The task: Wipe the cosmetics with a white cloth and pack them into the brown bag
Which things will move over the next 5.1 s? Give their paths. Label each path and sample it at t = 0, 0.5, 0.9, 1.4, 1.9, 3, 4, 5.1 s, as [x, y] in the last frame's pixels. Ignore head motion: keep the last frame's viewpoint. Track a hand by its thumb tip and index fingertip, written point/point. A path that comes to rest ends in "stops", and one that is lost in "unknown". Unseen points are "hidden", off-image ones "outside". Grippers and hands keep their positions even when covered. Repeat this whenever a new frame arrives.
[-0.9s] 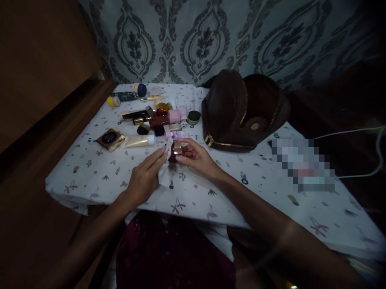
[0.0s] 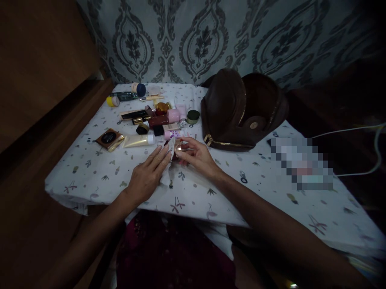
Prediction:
left hand: [154, 167]/[173, 153] [154, 164]/[172, 151] [152, 164]/[171, 148] [150, 169]/[174, 153] [155, 169]/[179, 156] [154, 166]/[177, 149] [157, 163]/[181, 147] [150, 171]/[174, 156]
right hand: [175, 153]/[176, 141] [176, 152]/[175, 141] [176, 158]/[173, 140] [177, 149]/[177, 149] [177, 143]/[175, 144] [179, 152]/[179, 145] [178, 156]/[178, 140] [179, 140]/[183, 153]

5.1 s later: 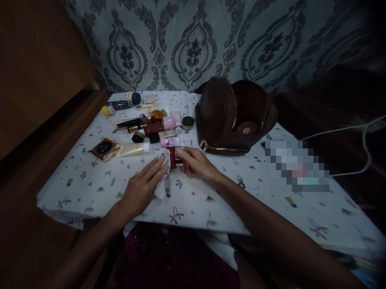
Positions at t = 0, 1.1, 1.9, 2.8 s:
red jar with gold lid: [175, 158] [180, 149] [183, 155] [173, 154]
white cloth: [162, 177] [183, 164] [170, 168] [162, 176]
left hand: [146, 180]/[170, 165] [169, 179]/[184, 167] [154, 183]/[171, 152] [173, 173]/[169, 160]
right hand: [174, 148]/[179, 160] [185, 144]/[180, 153] [186, 147]/[180, 154] [176, 165]/[175, 147]

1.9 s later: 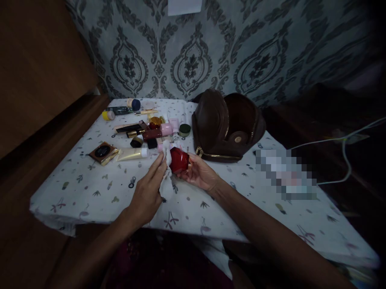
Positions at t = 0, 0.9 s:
red jar with gold lid: [179, 161] [170, 159]
white cloth: [166, 173] [159, 180]
left hand: [151, 188]/[168, 158] [169, 178]/[166, 165]
right hand: [183, 153]/[177, 159] [172, 170]/[172, 152]

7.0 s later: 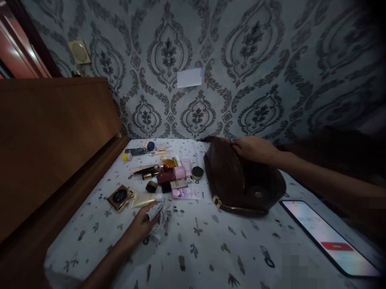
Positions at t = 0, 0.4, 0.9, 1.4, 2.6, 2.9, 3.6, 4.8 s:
white cloth: hidden [164, 210] [174, 214] hidden [177, 216] [175, 217] [103, 163] [127, 157]
dark green bottle: [136, 151] [136, 151] [136, 151] [136, 151] [135, 151] [133, 147] [154, 171] [171, 202]
cream jar with navy lid: [150, 146] [150, 146] [147, 144] [148, 141] [148, 158] stops
small jar with yellow lid: [127, 157] [127, 157] [127, 157] [127, 157] [127, 157] [127, 157] hidden [135, 163]
right hand: [231, 147]/[233, 150] [162, 146]/[161, 145] [147, 147]/[147, 141] [146, 144]/[146, 138] [146, 153]/[145, 152] [138, 143]/[139, 142] [168, 158]/[170, 159] [182, 198]/[179, 194]

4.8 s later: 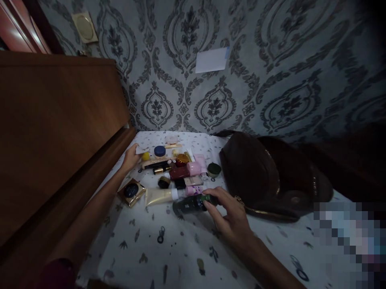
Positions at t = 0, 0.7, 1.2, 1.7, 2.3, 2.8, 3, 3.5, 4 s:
white cloth: [138, 150] [166, 216] [171, 221] [171, 219] [175, 222] stops
dark green bottle: [194, 204] [174, 205] [178, 213] [185, 218] [189, 216] [189, 217] [191, 217] [190, 217] [193, 219]
small jar with yellow lid: [145, 157] [145, 156] [145, 156] [145, 156] [144, 156] [137, 161] stops
small pale translucent jar: [172, 140] [172, 140] [170, 142] [168, 143] [167, 143] [167, 144] [166, 144] [164, 143] hidden
left hand: [142, 150]/[138, 150] [178, 229]/[177, 211] [183, 239]/[190, 210] [187, 226]/[199, 209] [186, 243]/[191, 221] [184, 241]/[189, 224] [186, 244]/[189, 226] [186, 240]/[191, 222] [187, 241]/[189, 224]
right hand: [206, 200]/[203, 196] [167, 205]/[164, 195] [171, 143]/[172, 135] [166, 148]/[166, 139] [145, 159]/[141, 153] [136, 164]/[135, 156] [148, 144]/[149, 138] [161, 144]/[163, 138] [162, 158]/[163, 154]

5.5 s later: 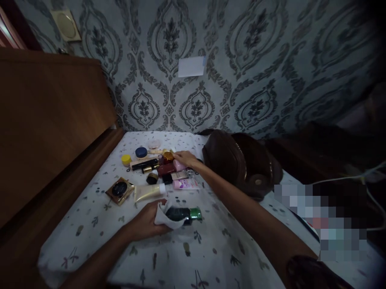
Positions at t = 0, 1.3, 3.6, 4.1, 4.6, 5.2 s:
white cloth: [165, 218] [167, 219] hidden hidden [111, 200] [107, 203]
dark green bottle: [183, 214] [185, 219] [189, 207] [172, 206] [139, 208] [139, 210]
right hand: [174, 154]/[174, 156] [147, 169]/[142, 165] [195, 203]/[195, 201] [188, 216]/[183, 202] [190, 176]/[187, 170] [182, 160]/[183, 154]

